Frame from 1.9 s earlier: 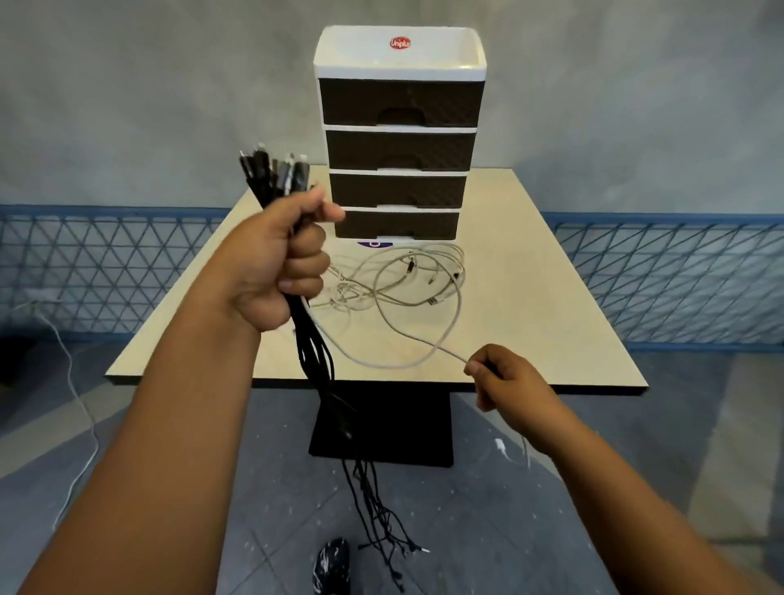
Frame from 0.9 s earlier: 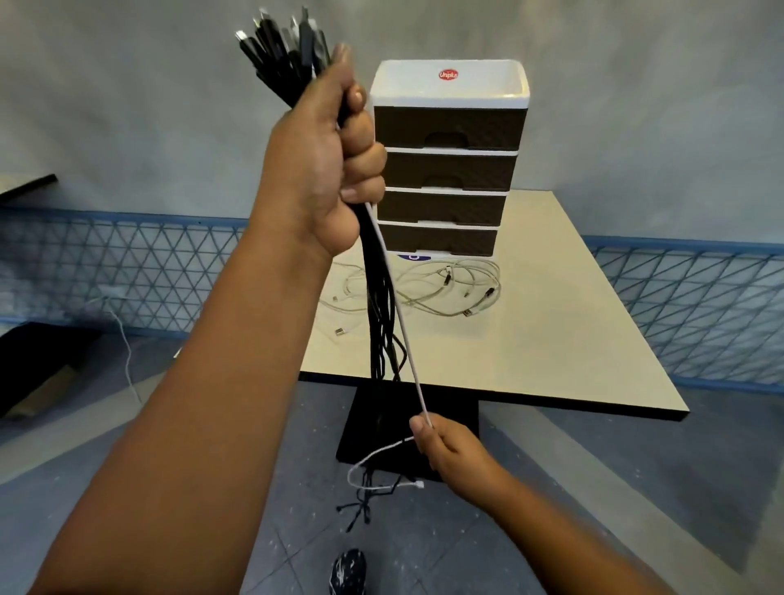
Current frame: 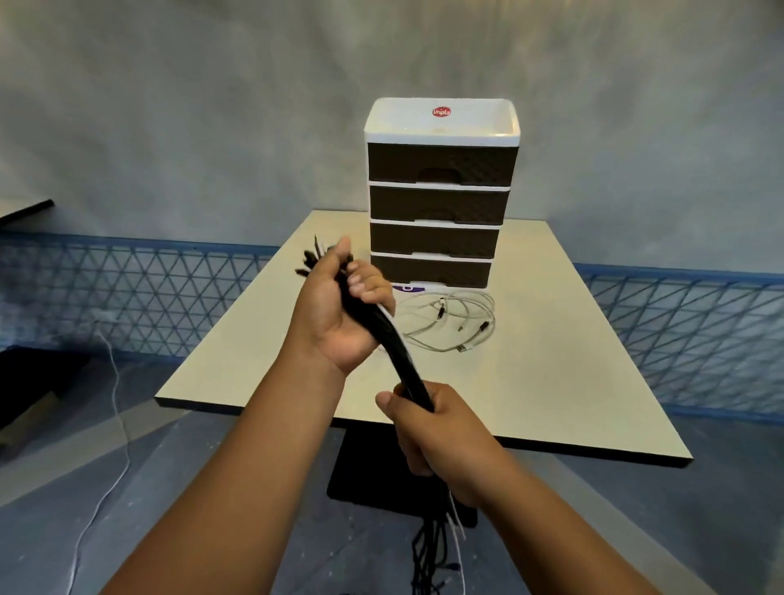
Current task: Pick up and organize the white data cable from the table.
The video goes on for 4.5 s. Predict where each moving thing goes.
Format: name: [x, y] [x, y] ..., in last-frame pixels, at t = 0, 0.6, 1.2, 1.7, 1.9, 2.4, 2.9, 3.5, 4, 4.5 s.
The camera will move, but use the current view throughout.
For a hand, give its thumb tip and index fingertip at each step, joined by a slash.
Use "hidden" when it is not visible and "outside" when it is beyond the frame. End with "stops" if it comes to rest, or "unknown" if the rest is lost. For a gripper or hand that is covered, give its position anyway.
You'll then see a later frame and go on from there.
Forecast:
bundle of mostly black cables: [402, 362] [352, 383] [316, 344] [309, 324] [309, 319] [313, 312] [304, 299] [301, 296] [305, 293] [314, 311]
thick white data cable: hidden [371, 312] [364, 321] [388, 234] [393, 191] [382, 199] [332, 295] [372, 252] [390, 213] [357, 242]
left hand: [351, 239]/[354, 270] [316, 283]/[307, 313] [305, 257]/[292, 274] [317, 246]/[313, 256] [323, 244]/[321, 252] [335, 233]/[343, 246] [329, 236]/[323, 249] [321, 228]/[310, 236] [325, 220]/[322, 234] [351, 225]/[348, 254]
right hand: [379, 396]/[413, 420] [333, 412]/[349, 417] [373, 350]/[370, 344] [404, 211]/[395, 218] [418, 138]/[403, 140] [400, 155]/[384, 153] [385, 289]/[382, 294] [412, 254]/[407, 248] [402, 154]/[403, 139] [361, 211]/[335, 205]

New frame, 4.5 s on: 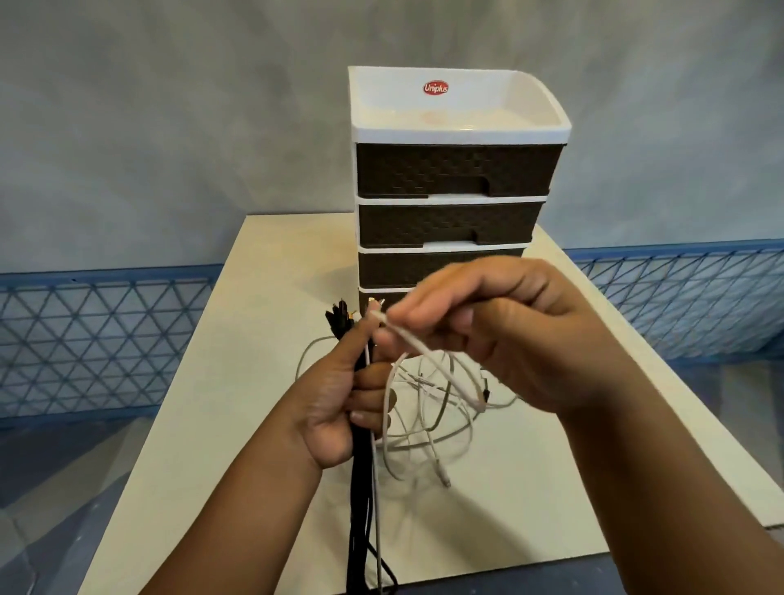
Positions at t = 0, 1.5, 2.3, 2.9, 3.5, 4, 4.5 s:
bundle of mostly black cables: [361, 485] [354, 452] [365, 486] [391, 496] [371, 488] [369, 477] [372, 492]
thick white data cable: [435, 362] [392, 330] [494, 423] [407, 508] [380, 502] [463, 531] [510, 510]
left hand: [387, 305]/[390, 356] [332, 280]/[338, 290] [398, 329]/[419, 338] [420, 322]/[442, 348] [383, 319]/[402, 347] [325, 296]/[343, 333] [320, 307]/[340, 351]
right hand: [450, 316]/[411, 320] [480, 298]/[466, 308] [634, 244]/[629, 216] [453, 329]/[432, 349] [404, 437]/[400, 484] [456, 475]/[440, 521] [477, 454]/[470, 445]

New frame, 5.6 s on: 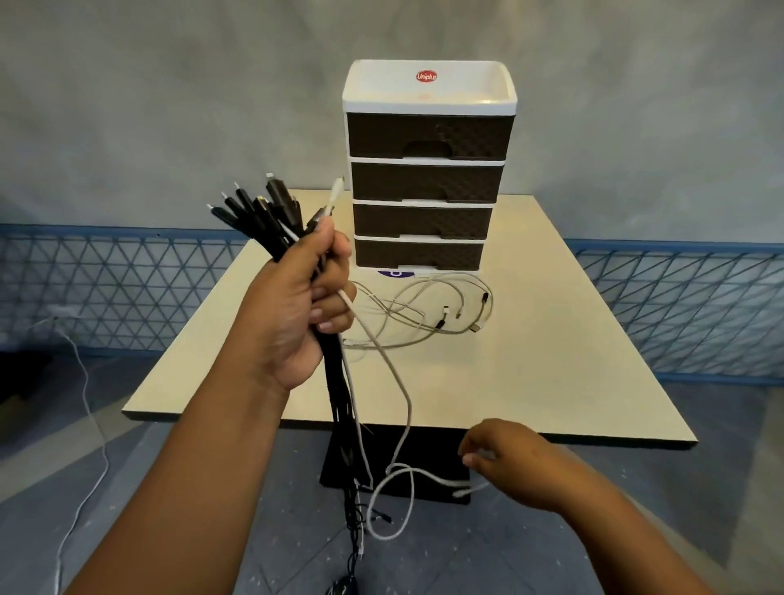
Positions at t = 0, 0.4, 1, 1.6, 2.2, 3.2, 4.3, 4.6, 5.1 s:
bundle of mostly black cables: [337, 386] [406, 405] [394, 438] [430, 489] [450, 440] [344, 378] [291, 286] [302, 277] [313, 291]
thick white data cable: [394, 466] [428, 389] [456, 336] [489, 270] hidden hidden hidden hidden hidden
thin white data cable: hidden hidden hidden hidden hidden [361, 305] [394, 192] [331, 215] [304, 209]
left hand: [328, 222]/[346, 254] [390, 225]/[416, 265] [327, 249]/[355, 264] [492, 349]/[451, 383] [412, 236]/[413, 321] [290, 247]/[284, 290] [292, 187]/[289, 204] [315, 174]/[336, 201] [320, 198]/[342, 211]
right hand: [464, 453]/[461, 454] [361, 445]/[378, 447] [361, 486]/[395, 520] [473, 303]/[470, 332] [471, 286]/[443, 317] [377, 386]/[375, 402] [403, 63]/[396, 68] [333, 189]/[327, 203] [311, 223]/[315, 223]

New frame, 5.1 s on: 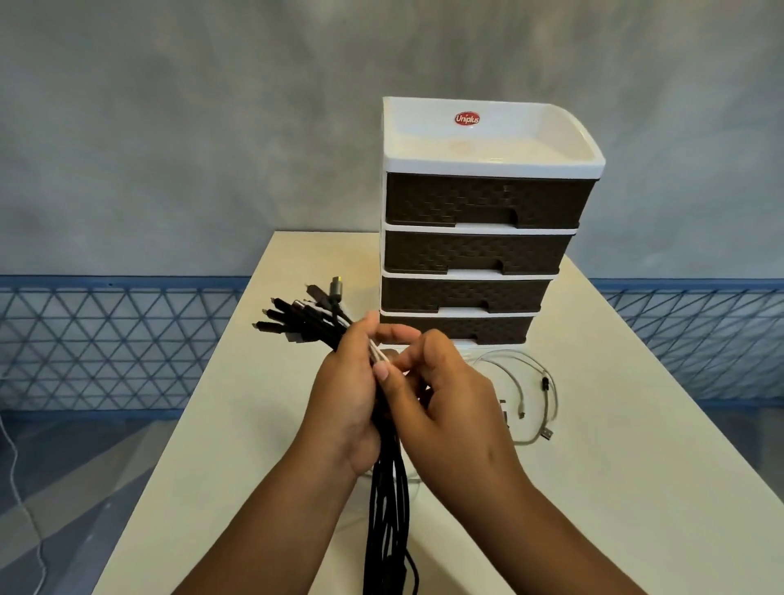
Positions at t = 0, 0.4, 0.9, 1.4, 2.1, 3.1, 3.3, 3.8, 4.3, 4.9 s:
bundle of mostly black cables: [387, 472] [388, 480] [351, 456] [376, 490] outside outside outside outside outside [437, 556]
thin white data cable: [382, 362] [376, 382] [431, 412] [503, 346] [612, 531] outside outside outside hidden hidden
left hand: [378, 312]/[419, 337] [368, 301]/[379, 351] [302, 279]/[302, 320] [396, 313]/[449, 332] [470, 379]/[454, 442] [532, 547]/outside [492, 587]/outside outside [448, 515]/outside [370, 338]/[374, 409]
right hand: [380, 367]/[391, 373] [374, 397]/[380, 408] [479, 413]/[470, 418] [463, 248]/[435, 235] [576, 376]/[541, 356] outside outside outside outside [522, 433]/[503, 443]

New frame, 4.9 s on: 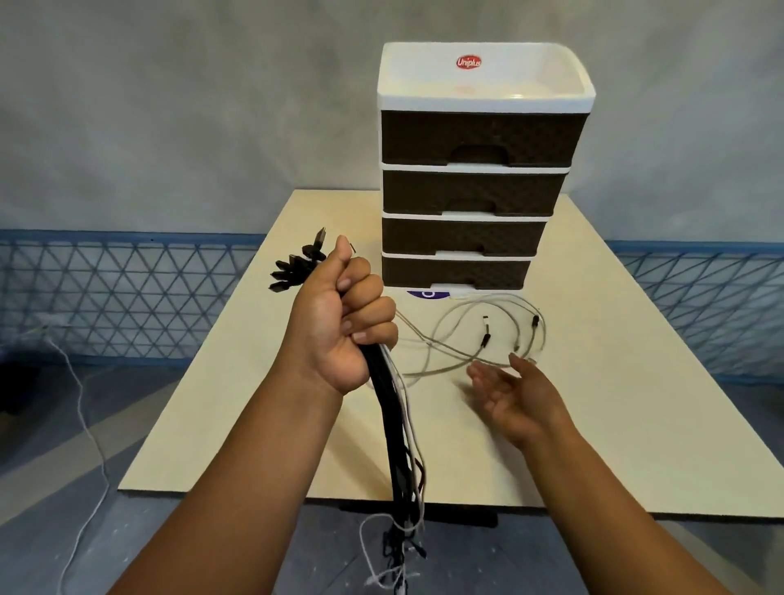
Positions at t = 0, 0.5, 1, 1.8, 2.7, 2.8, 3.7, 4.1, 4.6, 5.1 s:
bundle of mostly black cables: [392, 411] [369, 368] [365, 364] [370, 371] [356, 358] [346, 358] [339, 366] [349, 381] [419, 513] outside
beige braided cable: [431, 345] [438, 333] [435, 345] [423, 359] [409, 361] [416, 352] [412, 368] [440, 406] [533, 547] outside
left hand: [347, 241]/[343, 290] [352, 232]/[341, 265] [352, 236]/[338, 267] [374, 229]/[392, 267] [334, 232]/[331, 272] [325, 225]/[320, 261] [366, 245]/[347, 271] [382, 247]/[360, 284] [494, 354]/[460, 411] [563, 465]/[576, 485]
right hand: [501, 356]/[483, 364] [496, 341]/[494, 340] [491, 351]/[495, 360] [440, 289]/[426, 295] [414, 382]/[435, 403] [445, 375]/[460, 393] [442, 355]/[438, 345] [463, 364]/[459, 367] [597, 361]/[581, 364] [640, 489]/[625, 534]

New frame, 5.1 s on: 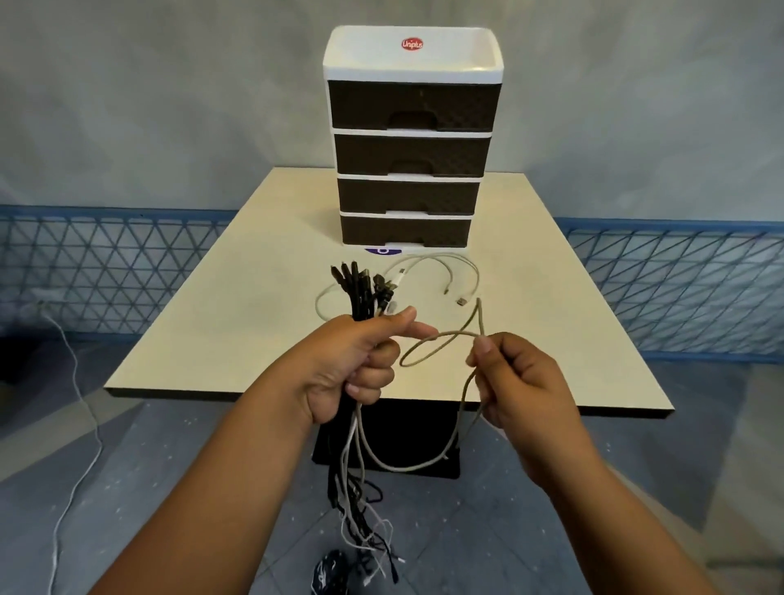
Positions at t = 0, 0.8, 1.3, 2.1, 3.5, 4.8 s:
bundle of mostly black cables: [341, 429] [358, 404] [382, 330] [331, 291] [350, 351] [357, 385]
beige braided cable: [447, 448] [376, 437] hidden hidden hidden hidden
light grey USB cable: [402, 261] [402, 261] [402, 261] [402, 261] [393, 332] [421, 417]
left hand: [415, 310]/[437, 337] [385, 230]/[422, 270] [338, 138]/[333, 192] [296, 159]/[287, 185] [385, 231]/[391, 286] [292, 227]/[302, 278]
right hand: [478, 336]/[467, 368] [399, 430]/[388, 379] [378, 420]/[396, 431] [345, 356]/[344, 352] [384, 250]/[393, 253] [410, 445]/[402, 471]

